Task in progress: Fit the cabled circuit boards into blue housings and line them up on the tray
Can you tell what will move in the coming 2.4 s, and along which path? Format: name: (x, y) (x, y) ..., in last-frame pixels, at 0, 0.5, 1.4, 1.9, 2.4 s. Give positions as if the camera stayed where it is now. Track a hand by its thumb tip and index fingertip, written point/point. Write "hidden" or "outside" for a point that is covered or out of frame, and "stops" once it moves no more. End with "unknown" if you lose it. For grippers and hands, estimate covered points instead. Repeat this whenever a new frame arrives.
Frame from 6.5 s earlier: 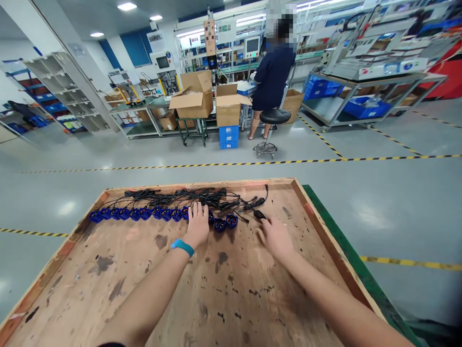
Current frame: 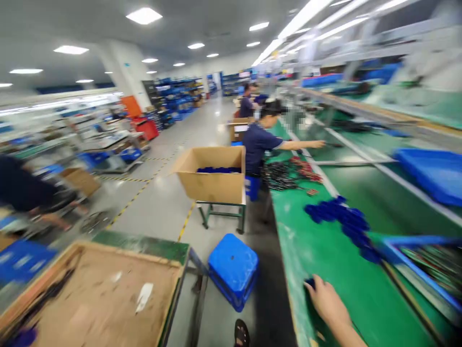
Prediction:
pair of blue housings with black cables: (310, 285) (232, 314) outside outside outside

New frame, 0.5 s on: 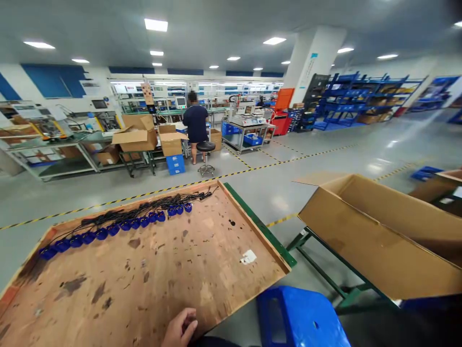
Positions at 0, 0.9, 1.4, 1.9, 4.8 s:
pair of blue housings with black cables: outside (200, 233) (201, 233) (204, 230) hidden
left hand: (198, 321)/(199, 316) (197, 251)/(198, 232) (195, 243)/(194, 227) (207, 232)/(203, 230) unknown

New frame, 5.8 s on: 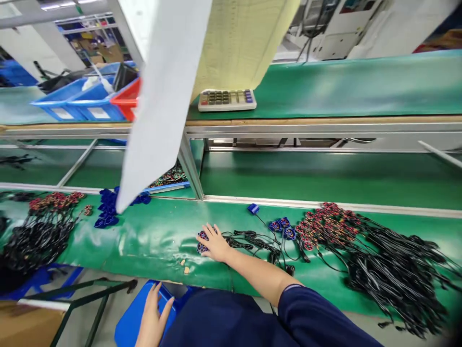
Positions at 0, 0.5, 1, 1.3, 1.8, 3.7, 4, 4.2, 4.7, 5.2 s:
pair of blue housings with black cables: (204, 240) (199, 250) (201, 255) (197, 245) (187, 254) hidden hidden hidden hidden hidden
pair of blue housings with black cables: (204, 246) (203, 256) (203, 259) (203, 261) (203, 270) hidden hidden hidden hidden hidden
left hand: (171, 297)/(163, 283) (201, 262)/(198, 237) (204, 278)/(201, 243) (201, 264)/(208, 237) (189, 270)/(199, 247) unknown
right hand: (203, 256)/(199, 236) (226, 255)/(224, 242) unknown

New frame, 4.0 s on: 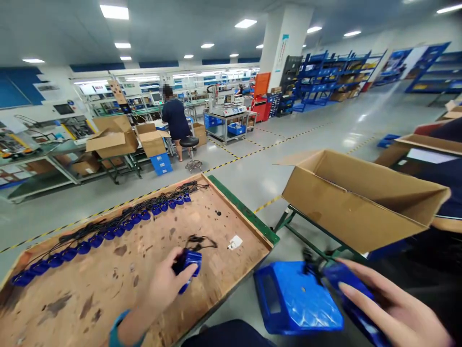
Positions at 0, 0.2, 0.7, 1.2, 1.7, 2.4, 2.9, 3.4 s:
pair of blue housings with black cables: (187, 266) (157, 268) (178, 275) hidden hidden hidden hidden hidden
pair of blue housings with black cables: (352, 294) (227, 218) (194, 193) (215, 185) (195, 208) (202, 205) (199, 195) (197, 193)
left hand: (193, 264)/(187, 256) (162, 264)/(153, 261) (183, 241)/(171, 242) (208, 201)/(200, 197) (200, 212)/(191, 201) (208, 207)/(202, 199) (208, 196)/(198, 188) (193, 198)/(192, 190)
right hand: (313, 269)/(310, 248) (221, 218)/(219, 204) (191, 196)/(184, 193) (208, 178)/(204, 176) (194, 205)/(192, 203) (202, 182)/(199, 180) (198, 179)/(192, 177) (201, 192)/(199, 189)

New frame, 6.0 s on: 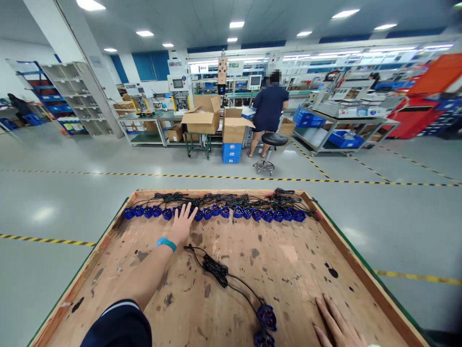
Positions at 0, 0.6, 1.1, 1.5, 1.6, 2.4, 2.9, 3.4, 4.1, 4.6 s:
pair of blue housings with black cables: (266, 326) (266, 326) (266, 326) (266, 326) (266, 326) (266, 326) (268, 320) (258, 311) (314, 220) (303, 219)
left hand: (181, 224)/(194, 208) (207, 221)/(216, 206) (238, 221)/(236, 205) (258, 224)/(258, 206) (263, 224)/(259, 206) (308, 228)/(302, 210) unknown
right hand: (319, 327)/(318, 297) (315, 321)/(316, 295) (317, 320)/(318, 294) (317, 320)/(318, 293) (318, 320)/(319, 292) (321, 325)/(322, 294) outside/(280, 317) (261, 346)/(264, 310) (322, 232)/(316, 217) (317, 230)/(312, 205)

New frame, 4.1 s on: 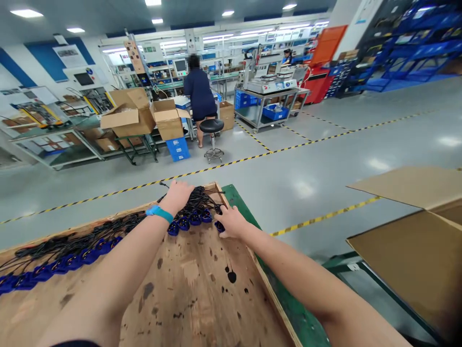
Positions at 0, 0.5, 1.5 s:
left hand: (185, 192)/(192, 190) (207, 221)/(209, 211) (214, 223)/(208, 218)
right hand: (220, 235)/(216, 218) (218, 233)/(214, 205) (219, 214)/(218, 208)

